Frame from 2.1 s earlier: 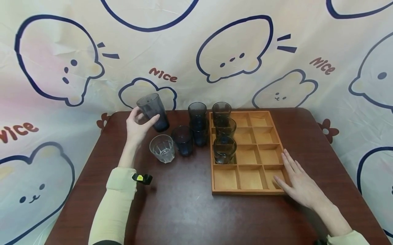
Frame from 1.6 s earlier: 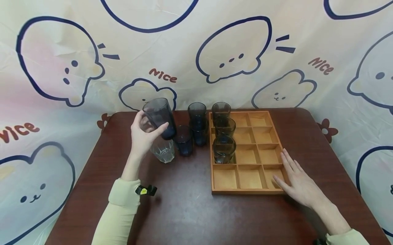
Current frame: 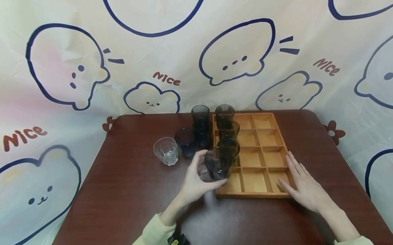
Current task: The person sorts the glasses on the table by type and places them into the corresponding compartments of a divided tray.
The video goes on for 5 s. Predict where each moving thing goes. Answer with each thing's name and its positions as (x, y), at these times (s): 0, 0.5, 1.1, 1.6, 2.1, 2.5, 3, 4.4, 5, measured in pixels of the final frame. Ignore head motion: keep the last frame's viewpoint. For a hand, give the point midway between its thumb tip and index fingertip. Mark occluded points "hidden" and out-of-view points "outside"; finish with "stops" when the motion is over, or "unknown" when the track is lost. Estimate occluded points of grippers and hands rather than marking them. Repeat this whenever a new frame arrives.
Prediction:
dark smoky glass tumbler: (218, 164) (228, 171) (232, 175) stops
dark smoky glass tumbler: (186, 143) (186, 143) (186, 143) (186, 143) (186, 143) (186, 143) (186, 143) (186, 142) (184, 132)
left hand: (214, 167) (224, 173) (227, 177) (226, 177) (225, 176) (207, 169) (183, 142) (181, 141) (180, 132)

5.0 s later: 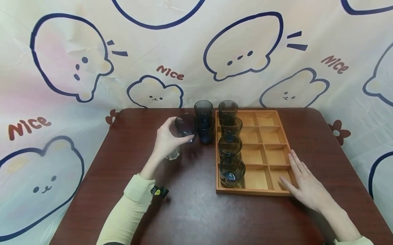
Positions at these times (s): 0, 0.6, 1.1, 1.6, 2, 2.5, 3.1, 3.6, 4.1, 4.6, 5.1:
dark smoky glass tumbler: (186, 128) (185, 124) (185, 124) (194, 122) (217, 111) (237, 106) (250, 103) (249, 108) (249, 109) (249, 112) (248, 113)
left hand: (182, 128) (182, 122) (180, 120) (191, 114) (213, 102) (231, 96) (245, 97) (245, 103) (246, 104) (246, 109) (244, 110)

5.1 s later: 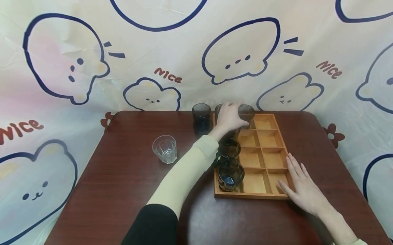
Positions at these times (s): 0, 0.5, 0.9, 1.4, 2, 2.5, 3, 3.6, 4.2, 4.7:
left hand: (242, 113) (243, 112) (242, 111) (234, 103) (206, 116) (197, 125) (198, 129) stops

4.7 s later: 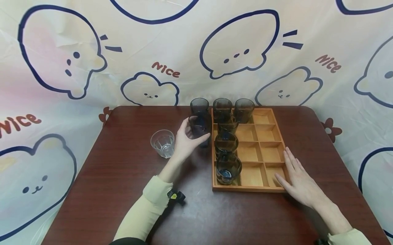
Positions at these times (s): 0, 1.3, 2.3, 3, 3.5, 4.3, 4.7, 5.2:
dark smoky glass tumbler: (199, 129) (228, 119) (249, 120) (250, 125) (250, 127) stops
left hand: (198, 125) (225, 116) (245, 116) (246, 122) (245, 125) stops

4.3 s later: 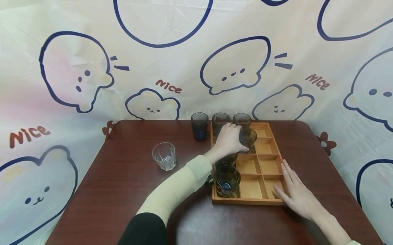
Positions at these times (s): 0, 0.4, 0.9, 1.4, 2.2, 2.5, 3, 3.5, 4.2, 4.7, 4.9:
left hand: (241, 138) (241, 137) (242, 137) (241, 137) (201, 126) (196, 126) (195, 126) (196, 125) (197, 128) stops

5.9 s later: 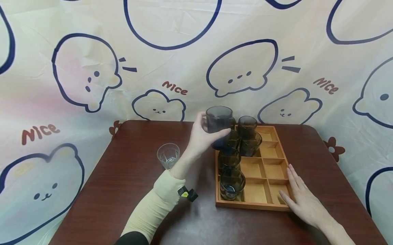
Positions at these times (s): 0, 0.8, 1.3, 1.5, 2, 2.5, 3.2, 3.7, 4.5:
dark smoky glass tumbler: (219, 127) (257, 149) (256, 154) (257, 156) (255, 158) (256, 160) stops
left hand: (217, 122) (255, 145) (254, 154) (254, 155) (252, 157) (252, 157) (252, 158) (244, 145) (187, 150)

